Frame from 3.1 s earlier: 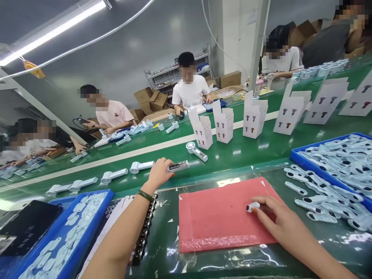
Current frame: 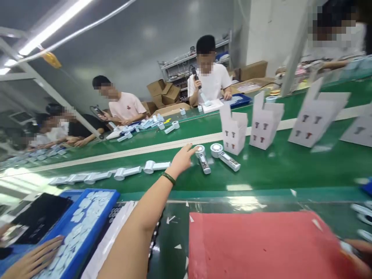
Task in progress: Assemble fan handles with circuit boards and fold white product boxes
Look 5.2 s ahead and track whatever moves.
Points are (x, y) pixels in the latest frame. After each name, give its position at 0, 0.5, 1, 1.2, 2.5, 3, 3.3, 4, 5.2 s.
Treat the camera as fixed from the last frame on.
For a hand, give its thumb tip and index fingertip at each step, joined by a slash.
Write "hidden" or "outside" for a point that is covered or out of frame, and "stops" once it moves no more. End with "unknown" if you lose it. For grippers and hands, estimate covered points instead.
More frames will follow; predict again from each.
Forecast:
light blue handheld fan body: (156, 167) (155, 179) outside (254, 272) outside (208, 192) (195, 163) (204, 163) (204, 163)
light blue handheld fan body: (127, 173) (127, 173) (127, 173) (127, 173) (127, 173) (127, 173) (127, 173) hidden outside
light blue handle cover with black oval: hidden hidden (282, 267) (270, 263) outside hidden hidden hidden hidden
light blue handle cover with black oval: hidden hidden hidden hidden hidden hidden hidden (277, 237) outside
left hand: (186, 159)/(195, 149) (159, 180)/(156, 174) (244, 265)/(236, 247) (256, 278)/(247, 246) outside (197, 184)/(205, 183) (186, 160)/(195, 156) unknown

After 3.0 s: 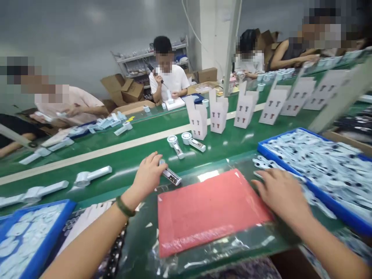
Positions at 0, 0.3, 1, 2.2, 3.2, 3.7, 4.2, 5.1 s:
light blue handheld fan body: (169, 173) (158, 155) (167, 153) stops
light blue handheld fan body: (92, 176) (92, 176) hidden (210, 217) (157, 164) (161, 158) stops
light blue handheld fan body: (46, 191) (46, 191) (46, 191) (46, 191) (46, 191) (88, 180) (121, 171) (194, 212)
light blue handle cover with black oval: hidden hidden (218, 193) (213, 221) hidden hidden hidden hidden
light blue handle cover with black oval: hidden hidden hidden hidden hidden hidden (253, 171) (200, 210)
left hand: (161, 171)/(168, 170) (151, 155)/(160, 150) unknown

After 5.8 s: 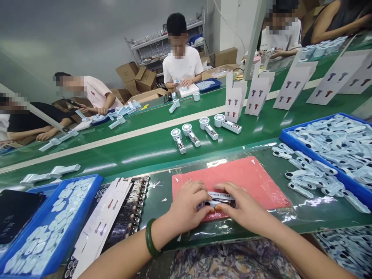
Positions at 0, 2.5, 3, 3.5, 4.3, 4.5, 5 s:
light blue handheld fan body: (216, 199) (171, 146) stops
light blue handheld fan body: (65, 170) (75, 170) (172, 160) (207, 186) (217, 201) (216, 201) (170, 169)
light blue handle cover with black oval: hidden hidden (235, 172) (231, 172) (215, 204) (216, 201) hidden
left hand: (211, 205)/(213, 200) (82, 169)/(83, 167) (171, 165)/(171, 158) (203, 192)/(205, 180) (212, 207)/(210, 198) (208, 206)/(209, 199) (163, 164)/(169, 162)

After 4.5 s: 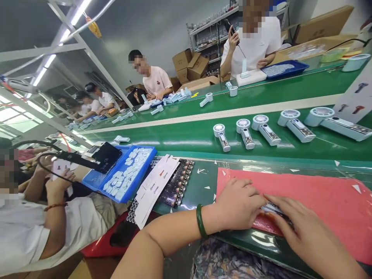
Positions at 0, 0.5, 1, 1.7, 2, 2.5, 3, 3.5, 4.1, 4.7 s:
light blue handheld fan body: (269, 209) (216, 158) (212, 132) stops
black circuit board panel: (177, 183) (177, 183) (177, 183) (173, 187) (174, 184) (189, 186) (215, 205) (209, 210) (210, 215) (191, 194)
left hand: (262, 211)/(263, 203) (213, 151)/(219, 151) (199, 143)/(207, 134) (155, 189)/(159, 179) (165, 199)/(167, 188) (175, 186)/(173, 174) (202, 178)/(198, 175) (207, 181)/(210, 183) (207, 186)/(204, 194) (175, 179)/(170, 187)
right hand: (269, 213)/(263, 198) (289, 217)/(282, 199) unknown

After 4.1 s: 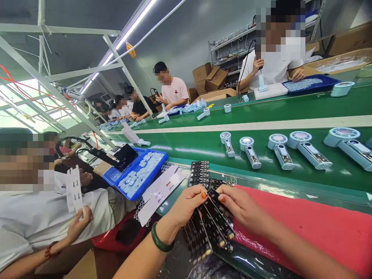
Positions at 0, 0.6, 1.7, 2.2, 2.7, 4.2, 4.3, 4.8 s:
black circuit board panel: (208, 225) (192, 200) (203, 229) (199, 229) (205, 222) (218, 256) (219, 257) (216, 248)
thin black circuit board edge strip: hidden hidden hidden hidden (214, 186) (207, 219) (207, 221) (234, 208)
left hand: (208, 196)/(205, 203) (178, 184)/(174, 191) (207, 191)/(203, 200) (207, 188)/(208, 192) (207, 188)/(204, 190) (204, 256)/(199, 257) (206, 258)/(205, 271) (205, 226)/(206, 238)
right hand: (220, 193)/(218, 205) (227, 175)/(215, 183) (214, 197)/(218, 209) (205, 202)/(205, 204) (208, 199)/(206, 198) (258, 215)/(255, 196) (257, 220)/(254, 193) (218, 224)/(223, 236)

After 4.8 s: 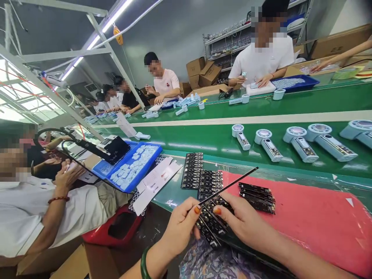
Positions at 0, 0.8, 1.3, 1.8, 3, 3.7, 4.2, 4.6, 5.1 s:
black circuit board panel: (212, 221) (234, 201) (242, 201) (255, 220) (260, 198) stops
black circuit board panel: (210, 186) (210, 186) (210, 186) (210, 186) (204, 200) (211, 214) (210, 207) (214, 207) (218, 210)
thin black circuit board edge strip: (228, 186) (247, 164) (233, 156) hidden (175, 176) stops
left hand: (201, 206)/(201, 217) (227, 183)/(221, 189) (228, 186)/(220, 188) (222, 203)/(218, 207) (178, 188)/(178, 181) (213, 190)/(212, 199) (215, 181)/(212, 187) (215, 176)/(213, 181) (211, 190)/(207, 201)
right hand: (213, 203)/(217, 213) (231, 188)/(221, 188) (240, 187)/(231, 199) (250, 223)/(246, 226) (207, 182)/(206, 176) (224, 187)/(220, 202) (220, 188)/(211, 188) (218, 188)/(211, 188) (218, 200)/(214, 194)

